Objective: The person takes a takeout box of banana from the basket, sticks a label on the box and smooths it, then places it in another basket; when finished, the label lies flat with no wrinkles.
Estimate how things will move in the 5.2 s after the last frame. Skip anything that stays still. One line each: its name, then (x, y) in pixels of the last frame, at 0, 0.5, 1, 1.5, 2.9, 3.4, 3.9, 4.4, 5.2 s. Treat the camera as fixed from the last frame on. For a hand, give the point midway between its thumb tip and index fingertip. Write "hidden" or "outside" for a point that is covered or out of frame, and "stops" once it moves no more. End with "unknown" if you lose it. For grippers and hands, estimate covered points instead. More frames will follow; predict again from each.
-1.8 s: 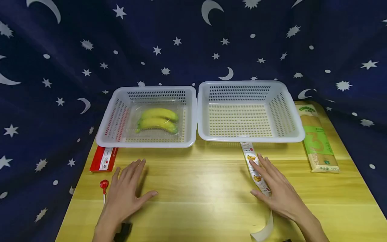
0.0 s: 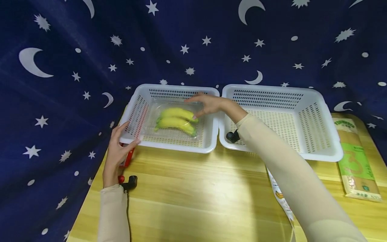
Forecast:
clear plastic box of bananas: (175, 121) (175, 121) (174, 121) (176, 118) (190, 122) (211, 178) (219, 195) (219, 191) (218, 191)
right hand: (192, 110) (192, 112) (189, 112) (191, 105) (224, 105) (243, 158) (249, 181) (246, 176) (245, 174)

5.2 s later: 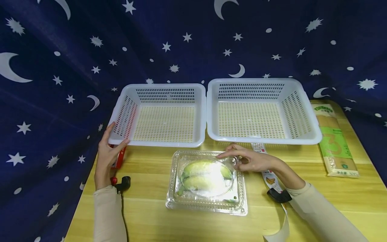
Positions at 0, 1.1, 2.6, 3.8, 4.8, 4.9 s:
clear plastic box of bananas: (207, 182) (215, 177) stops
strip of banana labels: (274, 186) (274, 186) (283, 200) (266, 202) (238, 166) (239, 166)
left hand: (122, 132) (172, 147) (191, 161) (194, 167) (213, 179) (214, 179)
right hand: (232, 164) (258, 166) (269, 172) (262, 163) (228, 136) (230, 135)

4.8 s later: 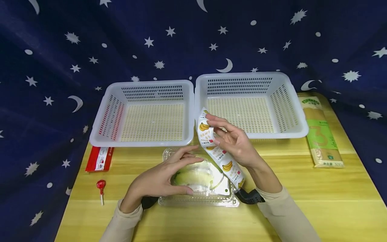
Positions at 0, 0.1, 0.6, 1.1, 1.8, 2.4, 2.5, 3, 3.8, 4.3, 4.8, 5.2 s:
strip of banana labels: (226, 165) (227, 164) (227, 167) (214, 172) (209, 172) (207, 172) (207, 172) (207, 173) (244, 192) (273, 203) (276, 199) (279, 205)
banana label sticker: hidden hidden hidden (209, 158) (208, 164) (207, 166) (207, 166) (207, 168) (200, 168) (204, 172) stops
left hand: (201, 179) (202, 178) (205, 174) (202, 164) (201, 171) (201, 172) (202, 172) (203, 173) (191, 170) (198, 175) (200, 174) (201, 176)
right hand: (216, 133) (217, 132) (219, 138) (216, 144) (211, 148) (209, 150) (209, 151) (212, 153) (247, 168) (267, 181) stops

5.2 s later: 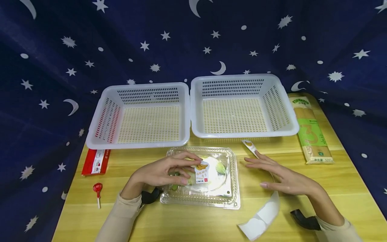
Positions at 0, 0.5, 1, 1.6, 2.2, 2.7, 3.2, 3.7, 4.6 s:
left hand: (198, 174) (198, 174) (198, 175) (196, 171) (196, 170) (188, 168) (157, 165) (171, 169) (175, 173)
right hand: (261, 176) (253, 177) (239, 183) (219, 191) (218, 192) (226, 182) (272, 144) (302, 118) (292, 117)

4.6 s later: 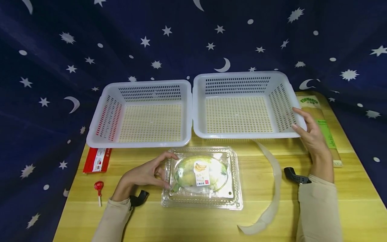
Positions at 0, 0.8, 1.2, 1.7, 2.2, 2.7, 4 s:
clear plastic box of bananas: (202, 177) (204, 183) (207, 189) (207, 178) (224, 117) (238, 98) (243, 108)
banana label sticker: (202, 173) (205, 177) (206, 183) (206, 172) (222, 111) (240, 93) (245, 102)
left hand: (176, 175) (179, 175) (178, 177) (170, 166) (192, 107) (218, 88) (228, 104)

